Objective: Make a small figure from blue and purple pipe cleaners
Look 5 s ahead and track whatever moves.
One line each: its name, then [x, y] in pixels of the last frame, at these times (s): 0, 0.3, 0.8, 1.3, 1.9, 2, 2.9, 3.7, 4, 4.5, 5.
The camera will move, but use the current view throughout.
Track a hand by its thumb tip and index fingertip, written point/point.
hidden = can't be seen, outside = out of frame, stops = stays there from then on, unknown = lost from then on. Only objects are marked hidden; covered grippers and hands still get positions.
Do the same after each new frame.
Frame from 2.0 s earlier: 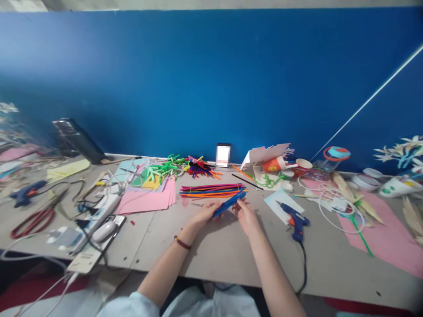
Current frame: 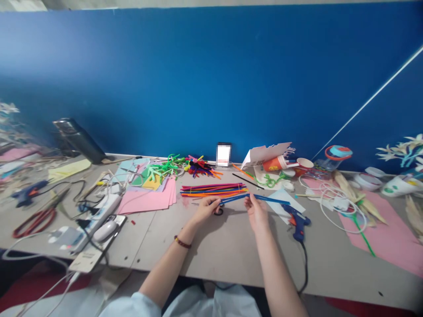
blue pipe cleaners: [251, 195] [248, 196] [241, 199] [230, 202] stops
left hand: [222, 199]/[224, 206] [217, 195]/[218, 202] [225, 207]/[226, 197] [223, 205]/[229, 204] [223, 205]/[225, 205] [223, 205]/[226, 206] [224, 208]/[226, 208] [222, 207]/[224, 209] [225, 207]/[225, 210] [226, 204]/[226, 210] [223, 206]/[227, 204]
right hand: [250, 194]/[250, 196] [249, 195]/[249, 196] [241, 196]/[240, 197] [230, 200]/[230, 205] [229, 202]/[229, 204] [229, 203]/[229, 205] [229, 203]/[231, 208] [228, 203]/[229, 204] [229, 204]/[227, 206] [229, 204]/[227, 205] [229, 202]/[230, 207]

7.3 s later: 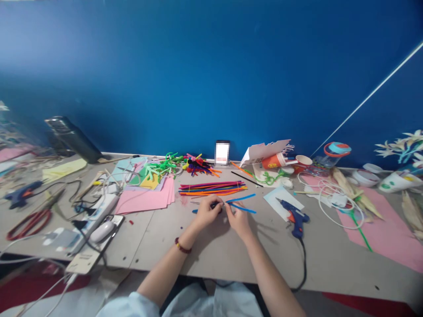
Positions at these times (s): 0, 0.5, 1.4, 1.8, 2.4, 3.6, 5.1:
right hand: [227, 204]/[223, 205] [224, 206]/[222, 207] [224, 203]/[225, 199] [225, 204]/[223, 200] [225, 201]/[224, 210] [228, 203]/[230, 215] [227, 201]/[228, 208]

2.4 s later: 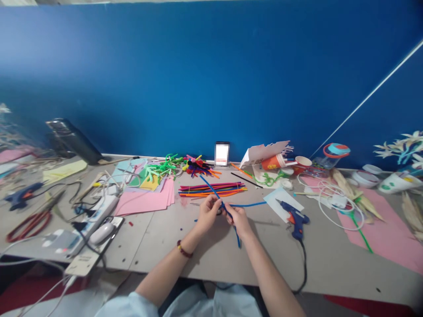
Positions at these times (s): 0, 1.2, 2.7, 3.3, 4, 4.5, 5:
left hand: [222, 199]/[220, 203] [227, 207]/[225, 207] [223, 200]/[221, 204] [224, 201]/[222, 204] [223, 201]/[222, 205] [222, 199]/[222, 205] [226, 205]/[225, 205]
right hand: [225, 202]/[224, 212] [228, 204]/[230, 216] [227, 202]/[228, 210] [227, 202]/[227, 206] [224, 203]/[225, 207] [225, 204]/[226, 210] [231, 199]/[230, 204]

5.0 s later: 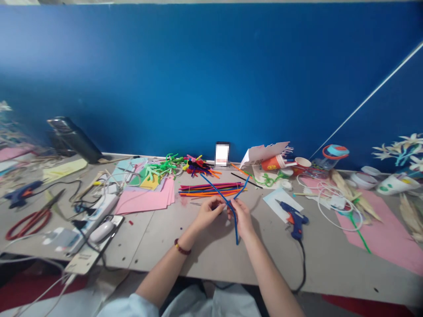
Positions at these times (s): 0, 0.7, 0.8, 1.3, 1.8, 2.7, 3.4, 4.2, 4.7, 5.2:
blue pipe cleaners: [229, 203] [227, 204] [227, 204] [227, 205] [228, 206] [222, 202] [226, 204] [227, 204] [229, 204] [240, 202]
right hand: [231, 199]/[229, 204] [228, 200]/[227, 203] [229, 200]/[227, 202] [228, 201]/[230, 206] [229, 202]/[230, 206] [225, 204]/[222, 205] [229, 201]/[225, 205] [228, 203]/[227, 205] [230, 202]/[230, 203] [242, 197]/[241, 200]

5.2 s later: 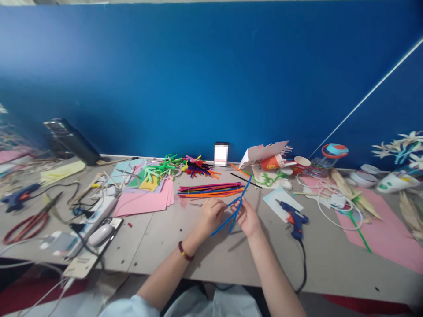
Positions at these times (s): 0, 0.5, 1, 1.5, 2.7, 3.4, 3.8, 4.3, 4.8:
blue pipe cleaners: [240, 203] [242, 199] [231, 201] [228, 204] [225, 205] [227, 206] [227, 207] [227, 208] [226, 202]
left hand: [224, 207]/[228, 208] [203, 193]/[209, 190] [221, 206]/[223, 201] [223, 208]/[228, 205] [220, 204]/[225, 204] [220, 202]/[223, 200] [219, 201]/[221, 199] [215, 197]/[217, 195] [222, 204]/[227, 200]
right hand: [241, 197]/[240, 200] [244, 195]/[245, 195] [232, 201]/[234, 202] [229, 204]/[231, 205] [227, 205]/[230, 208] [228, 207]/[232, 209] [228, 209]/[229, 207] [228, 210]/[231, 211] [229, 202]/[231, 206]

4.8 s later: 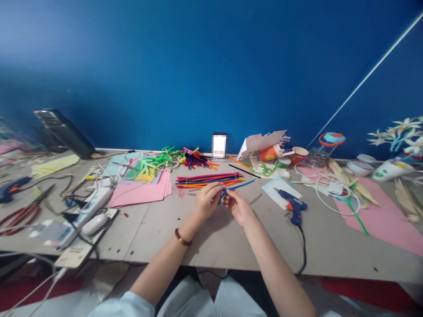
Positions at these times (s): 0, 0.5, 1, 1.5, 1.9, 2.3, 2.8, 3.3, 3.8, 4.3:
blue pipe cleaners: [225, 190] [225, 191] [222, 190] [225, 191] [222, 191] [221, 191] [216, 189] [204, 183] [207, 184] [221, 193]
left hand: [220, 192]/[226, 188] [221, 194]/[227, 188] [222, 189]/[225, 191] [227, 193]/[225, 193] [223, 191]/[222, 190] [222, 190]/[222, 191] [217, 187]/[214, 188] [203, 179]/[200, 180] [208, 181]/[205, 181] [222, 191]/[220, 193]
right hand: [227, 190]/[230, 194] [227, 190]/[228, 192] [224, 192]/[225, 189] [228, 188]/[228, 186] [226, 190]/[224, 190] [226, 192]/[223, 190] [222, 197]/[214, 193] [217, 202]/[208, 201] [224, 199]/[216, 201] [223, 192]/[223, 189]

